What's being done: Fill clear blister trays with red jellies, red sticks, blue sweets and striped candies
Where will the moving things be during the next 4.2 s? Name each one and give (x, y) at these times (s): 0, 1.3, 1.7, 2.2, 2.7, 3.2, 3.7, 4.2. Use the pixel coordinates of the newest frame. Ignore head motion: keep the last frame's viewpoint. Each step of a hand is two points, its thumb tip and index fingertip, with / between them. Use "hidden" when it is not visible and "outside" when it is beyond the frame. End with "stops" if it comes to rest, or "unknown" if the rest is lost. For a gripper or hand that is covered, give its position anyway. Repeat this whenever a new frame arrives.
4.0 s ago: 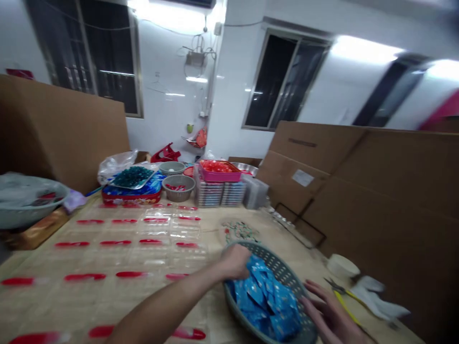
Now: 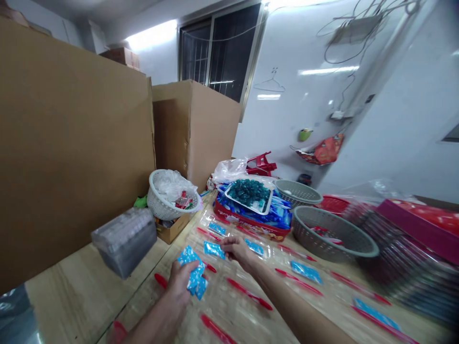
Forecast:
blue sweet packet: hidden hidden (202, 288) (191, 285) stops
left hand: (201, 261)/(195, 260) (208, 309)/(207, 336) (195, 338)/outside outside unknown
right hand: (220, 249)/(221, 248) (238, 306)/(235, 299) (206, 282)/(199, 284) (175, 339)/(169, 340) (157, 305)/(145, 315) outside unknown

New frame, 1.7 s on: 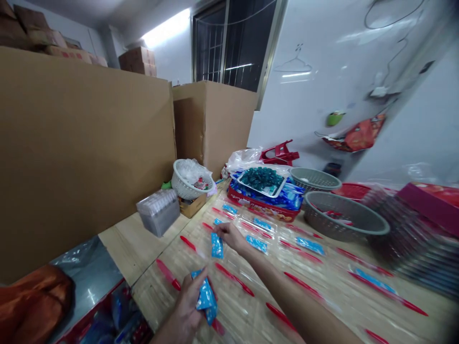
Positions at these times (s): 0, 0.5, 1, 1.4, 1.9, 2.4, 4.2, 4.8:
blue sweet packet: hidden hidden hidden (133, 293) (152, 299) stops
left hand: (212, 263)/(206, 276) (213, 284)/(202, 284) unknown
right hand: (220, 239)/(214, 241) (199, 265)/(194, 266) (185, 250)/(178, 254) (215, 280)/(213, 283) unknown

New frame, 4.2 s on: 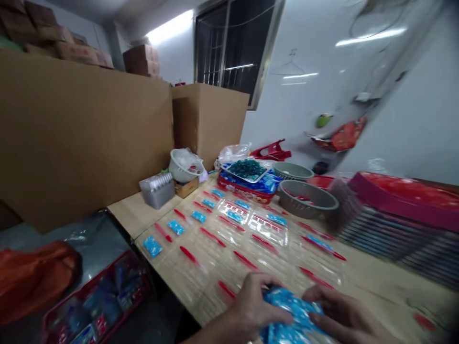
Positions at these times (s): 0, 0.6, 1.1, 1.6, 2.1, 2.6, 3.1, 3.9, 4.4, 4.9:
blue sweet packet: hidden hidden hidden hidden (208, 249) (233, 230) stops
blue sweet packet: hidden hidden hidden hidden hidden hidden (252, 235) (275, 233) stops
blue sweet packet: hidden hidden hidden hidden hidden hidden hidden (284, 246) (324, 265) (325, 268)
blue sweet packet: hidden hidden hidden hidden hidden hidden hidden hidden (274, 246) (284, 263)
left hand: (296, 328)/(280, 284) (146, 297)/(146, 286) (182, 278)/(183, 270) (190, 252)/(189, 249) (196, 246)/(192, 243) (214, 226)/(209, 225) (238, 217)/(232, 220) (273, 232)/(266, 228) (280, 245)/(278, 236) (266, 248)/(272, 251)

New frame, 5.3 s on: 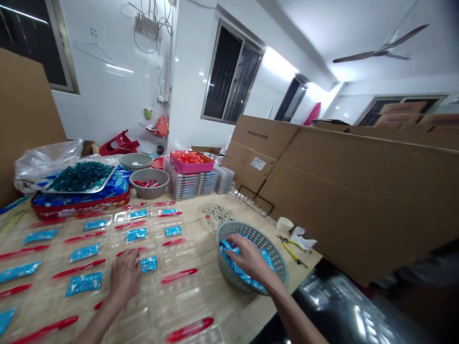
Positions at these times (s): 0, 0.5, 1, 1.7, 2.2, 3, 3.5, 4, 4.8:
blue sweet packet: hidden hidden hidden hidden hidden hidden hidden (242, 246) (223, 254)
left hand: (135, 261)/(139, 259) (188, 264)/(190, 267) (210, 272)/(204, 268) (144, 333)/(139, 329) outside unknown
right hand: (228, 251)/(224, 245) (246, 256)/(235, 246) (211, 289)/(207, 271) (184, 261)/(181, 265) (143, 318)/(145, 318) (237, 257)/(232, 252) (228, 258)/(222, 257) (254, 247)/(250, 245) (259, 254)/(252, 247)

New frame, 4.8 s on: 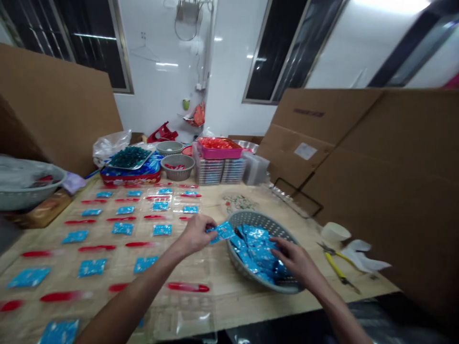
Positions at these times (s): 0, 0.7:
blue sweet packet: (222, 232) (195, 263)
left hand: (213, 234)/(218, 233) (188, 259)/(188, 265)

